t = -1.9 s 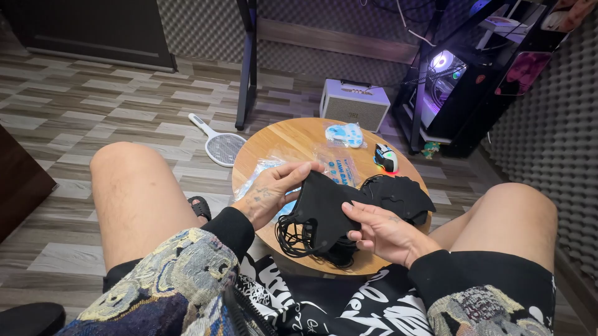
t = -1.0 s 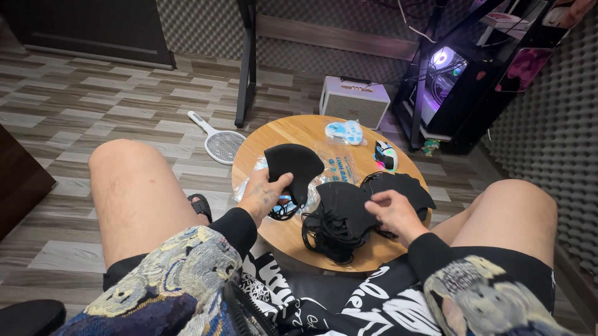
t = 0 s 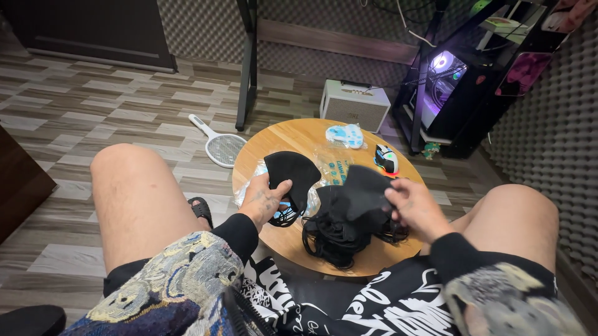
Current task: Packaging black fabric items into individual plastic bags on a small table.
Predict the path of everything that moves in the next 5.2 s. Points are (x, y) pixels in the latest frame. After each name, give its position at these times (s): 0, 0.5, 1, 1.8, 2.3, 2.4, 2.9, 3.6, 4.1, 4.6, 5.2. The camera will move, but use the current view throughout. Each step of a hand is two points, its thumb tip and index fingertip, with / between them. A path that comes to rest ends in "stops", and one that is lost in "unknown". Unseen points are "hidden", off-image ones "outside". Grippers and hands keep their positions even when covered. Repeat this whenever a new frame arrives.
stack of black face masks: (292, 176) (320, 193) (322, 192) (325, 188) (330, 188) (331, 190) (326, 192) (308, 188) (290, 185) (322, 197) (323, 196)
left hand: (290, 181)/(287, 188) (323, 195)/(316, 198) (325, 180)/(324, 190) (299, 151)/(310, 149) (302, 154)/(313, 152) (299, 150)/(315, 153) (319, 182)/(322, 182) (305, 181)/(304, 183) (286, 179)/(276, 181) (321, 193)/(317, 189) (322, 187)/(321, 187)
right hand: (387, 194)/(386, 190) (347, 180)/(350, 168) (348, 183)/(350, 182) (349, 174)/(343, 179) (362, 164)/(359, 186) (362, 168)/(359, 189) (359, 162)/(345, 165) (359, 220)/(374, 208) (384, 195)/(389, 190) (341, 187)/(344, 179) (344, 185)/(347, 177)

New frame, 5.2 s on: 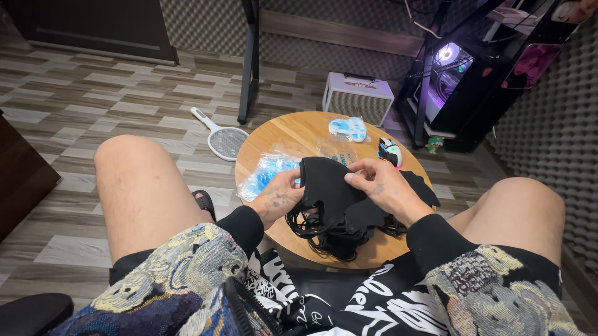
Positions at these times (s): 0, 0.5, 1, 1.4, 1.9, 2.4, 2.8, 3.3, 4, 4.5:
stack of black face masks: (327, 190) (324, 182) (364, 183) (370, 183) (368, 186) (387, 189) (411, 186) (424, 201) (414, 208) (477, 118)
clear plastic bag: hidden hidden hidden hidden (273, 171) (347, 122) (373, 144) (377, 168) (377, 161) (383, 161)
left hand: (327, 181)/(324, 181) (319, 169)/(317, 171) (275, 182)/(265, 180) (252, 184)/(228, 184) (258, 170)/(251, 165) (356, 122)/(350, 125) (355, 136)/(346, 131) (341, 120)/(329, 117) (361, 143)/(363, 125) (383, 150)/(402, 128)
right hand: (348, 179)/(350, 171) (342, 167)/(347, 165) (369, 171)/(378, 178) (373, 171)/(381, 182) (375, 176)/(379, 185) (400, 177)/(381, 184) (433, 170)/(418, 173) (441, 192)/(428, 196) (425, 199)/(406, 202) (487, 109)/(469, 99)

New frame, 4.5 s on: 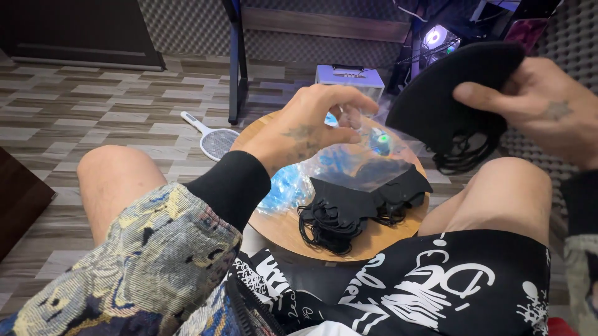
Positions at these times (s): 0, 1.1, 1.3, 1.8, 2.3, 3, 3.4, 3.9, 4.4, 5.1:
stack of black face masks: (450, 98) (389, 142) (380, 161) (372, 168) (343, 177) (362, 171) (372, 166) (399, 138) (398, 127) (397, 128)
clear plastic bag: (360, 149) (344, 166) (346, 166) (351, 168) (341, 175) (362, 164) (379, 154) (405, 135) (405, 122) (401, 124)
left hand: (359, 139)/(375, 115) (357, 148)/(367, 121) (354, 155)/(372, 125) (353, 153)/(370, 128) (356, 159)/(382, 134) (348, 161)/(348, 130) (376, 142)/(377, 98) (359, 131)/(351, 118) (364, 121)/(351, 125) (363, 123)/(351, 128)
right hand: (458, 88)/(443, 79) (377, 144)/(400, 146) (365, 164)/(404, 155) (374, 157)/(363, 151) (347, 186)/(346, 170) (364, 151)/(352, 151) (384, 138)/(369, 129) (422, 122)/(402, 115) (429, 109)/(407, 106) (430, 111)/(405, 110)

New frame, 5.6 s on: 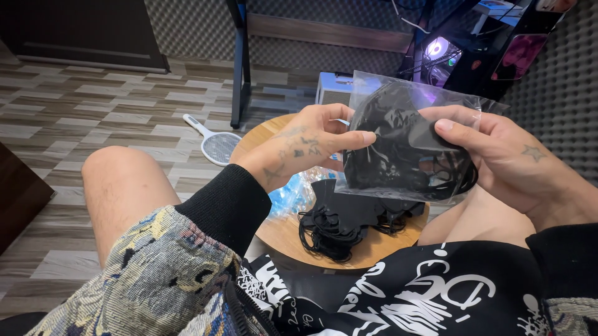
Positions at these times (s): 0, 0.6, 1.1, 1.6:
stack of black face masks: (406, 143) (391, 150) (385, 135) (402, 92)
clear plastic bag: (409, 138) (393, 150) (389, 131) (403, 78)
left hand: (374, 135)/(361, 139) (372, 142)/(373, 134) (362, 125)/(362, 109) (367, 113)/(362, 100)
right hand: (437, 124)/(411, 122) (437, 128)/(413, 129) (453, 142)/(449, 144) (470, 145)/(419, 143)

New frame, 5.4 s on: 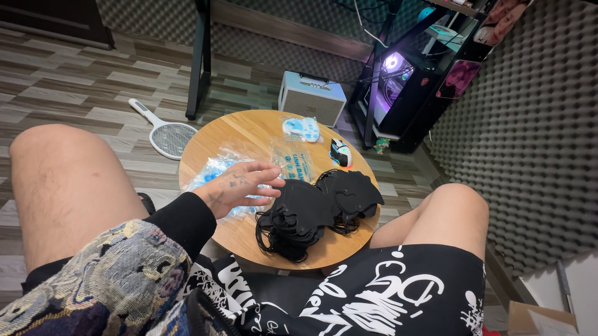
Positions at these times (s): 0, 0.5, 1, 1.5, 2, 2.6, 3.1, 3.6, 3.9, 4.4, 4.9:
second stack of black face masks: hidden hidden hidden hidden (303, 199) (289, 201) (272, 188) (259, 184) (248, 178) (289, 195) (291, 195)
left hand: (282, 169)/(280, 173) (281, 171)/(277, 173) (274, 180)/(275, 180) (272, 197)/(273, 198) (268, 199)/(270, 199) (294, 199)/(289, 197) (270, 183)/(266, 194) (254, 178)/(247, 181) (244, 175)/(245, 180) (280, 179)/(280, 181) (281, 176)/(285, 179)

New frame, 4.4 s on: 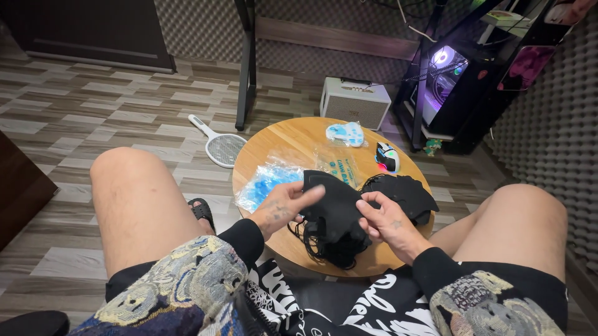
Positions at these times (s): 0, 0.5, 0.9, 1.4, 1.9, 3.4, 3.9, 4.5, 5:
second stack of black face masks: (330, 204) (332, 205) (331, 207) (303, 190) (306, 191) (329, 205) (330, 204) (331, 205) (304, 188)
left hand: (320, 190)/(320, 192) (321, 187)/(325, 189) (331, 199)/(331, 202) (301, 183)/(302, 193) (302, 186)/(304, 195) (329, 192)/(324, 207) (314, 190)/(313, 178) (317, 171)/(315, 170) (305, 189)/(302, 194)
right hand: (358, 201)/(358, 199) (352, 208)/(350, 215) (350, 209)/(355, 218) (356, 216)/(364, 198) (360, 216)/(373, 202) (355, 205)/(349, 208) (357, 200)/(353, 208) (354, 201)/(349, 208) (364, 207)/(372, 204)

